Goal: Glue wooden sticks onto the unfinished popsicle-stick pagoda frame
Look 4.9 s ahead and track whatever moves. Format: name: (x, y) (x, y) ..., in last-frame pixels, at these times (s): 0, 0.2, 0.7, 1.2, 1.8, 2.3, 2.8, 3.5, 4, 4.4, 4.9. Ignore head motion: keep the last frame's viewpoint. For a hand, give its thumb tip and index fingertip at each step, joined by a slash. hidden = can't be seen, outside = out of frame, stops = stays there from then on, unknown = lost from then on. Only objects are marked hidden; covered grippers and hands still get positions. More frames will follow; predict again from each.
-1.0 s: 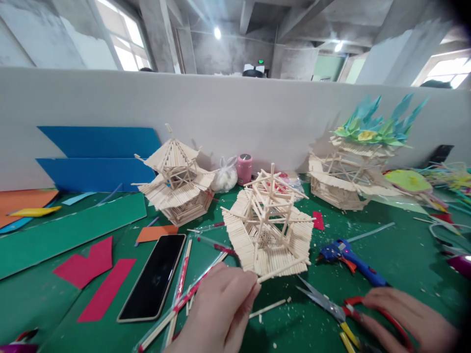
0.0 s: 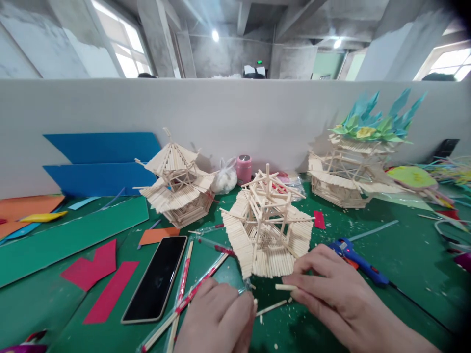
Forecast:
short wooden stick piece: (286, 287) (288, 280) (263, 247) (259, 218) (251, 195) (255, 195) (257, 192) stops
left hand: (240, 303)/(251, 311) (237, 305)/(245, 304) (266, 259)/(265, 273) (260, 232)/(261, 247) (249, 201)/(244, 210) (249, 201)/(245, 205) (253, 199)/(248, 205) (251, 200)/(247, 208) (253, 201)/(250, 208) (254, 198)/(251, 209) (256, 197)/(252, 206)
right hand: (299, 289)/(290, 295) (304, 280)/(289, 277) (282, 254)/(275, 257) (281, 229)/(266, 226) (288, 179)/(279, 173) (283, 182)/(274, 173) (282, 181)/(273, 174) (280, 181)/(271, 175) stops

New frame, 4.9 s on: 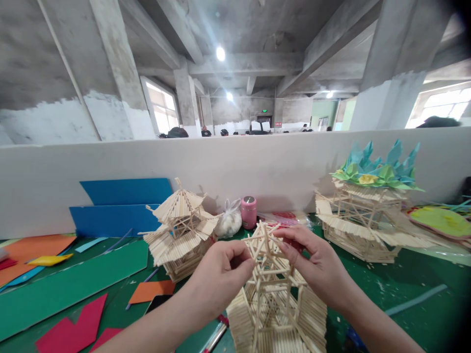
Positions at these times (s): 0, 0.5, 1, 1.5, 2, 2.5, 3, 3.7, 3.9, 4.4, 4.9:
short wooden stick piece: (256, 256) (258, 257) (264, 259) (266, 260) (262, 255) (264, 251) (263, 250) (264, 251) (257, 247) (263, 261) (264, 260)
left hand: (256, 263)/(251, 277) (257, 264)/(253, 279) (259, 267)/(259, 279) (260, 265)/(260, 277) (260, 255)/(254, 275) (263, 252)/(261, 266) (261, 251)/(262, 263) (264, 250)/(262, 262) (257, 249)/(254, 264) (264, 262)/(261, 268) (263, 261)/(262, 269)

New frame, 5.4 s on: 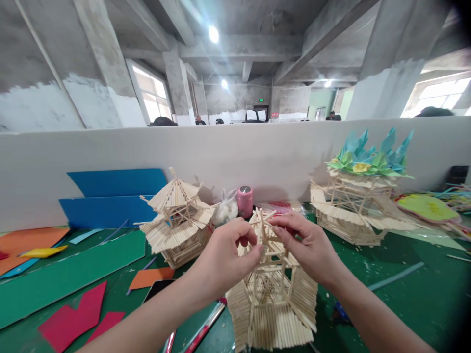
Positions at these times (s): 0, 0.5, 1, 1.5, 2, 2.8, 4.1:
left hand: (259, 245)/(258, 252) (260, 244)/(260, 250) (261, 244)/(260, 252) (262, 239)/(259, 245) (262, 238)/(260, 244) (261, 240)/(258, 246) (238, 305)/(240, 283)
right hand: (276, 230)/(266, 225) (279, 228)/(268, 223) (278, 229)/(266, 224) (277, 229)/(266, 224) (277, 230)/(265, 221) (275, 230)/(265, 226) (314, 282)/(306, 263)

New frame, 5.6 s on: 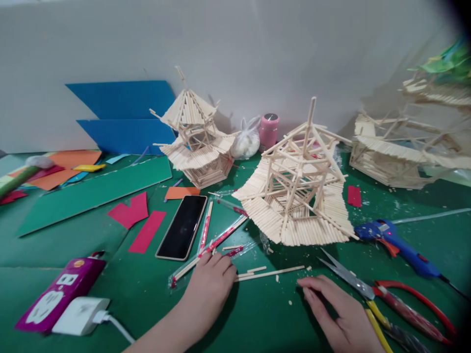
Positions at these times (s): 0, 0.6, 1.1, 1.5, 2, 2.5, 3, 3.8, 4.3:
wooden stick: (243, 276) (249, 274) (290, 252) (309, 165) (294, 162) (290, 162) (292, 155) (307, 148) (249, 252)
left hand: (234, 272)/(234, 277) (235, 275)/(240, 283) (290, 255)/(283, 262) (322, 158)/(312, 171) (300, 151)/(296, 167) (297, 153)/(299, 172) (293, 154)/(298, 157) (311, 140)/(303, 161) (242, 259)/(238, 275)
right hand: (308, 292)/(299, 285) (300, 293)/(288, 289) (325, 258)/(310, 237) (326, 190)/(323, 122) (307, 163)/(312, 113) (300, 159)/(301, 117) (300, 157)/(304, 115) (305, 165)/(311, 111) unknown

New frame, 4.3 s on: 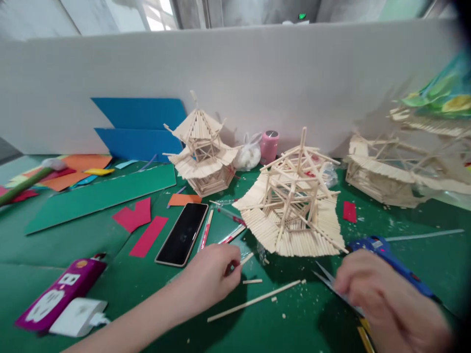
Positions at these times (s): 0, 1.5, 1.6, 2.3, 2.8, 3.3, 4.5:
long wooden stick: (254, 300) hidden (278, 199) (280, 196) (283, 196) (286, 197) (295, 195)

